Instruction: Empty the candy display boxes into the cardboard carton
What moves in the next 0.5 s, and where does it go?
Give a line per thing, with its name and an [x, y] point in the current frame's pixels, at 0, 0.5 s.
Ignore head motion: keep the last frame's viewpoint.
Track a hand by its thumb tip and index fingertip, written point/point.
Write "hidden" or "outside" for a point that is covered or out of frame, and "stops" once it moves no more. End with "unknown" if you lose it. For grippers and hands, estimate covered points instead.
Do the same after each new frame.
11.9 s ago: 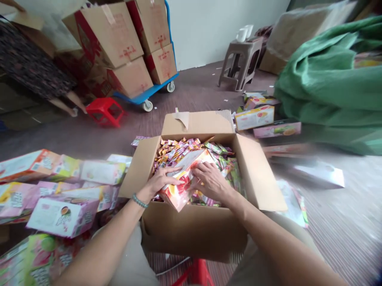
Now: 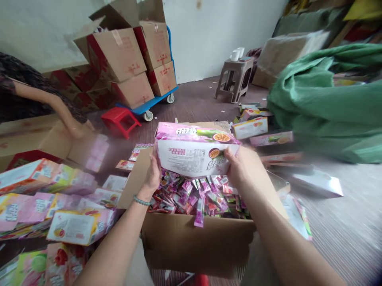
purple passion fruit candy box: [196, 149] [237, 138]
left hand: [151, 150]/[160, 143] [202, 210]/[190, 178]
right hand: [224, 146]/[218, 139] [275, 148]/[249, 148]

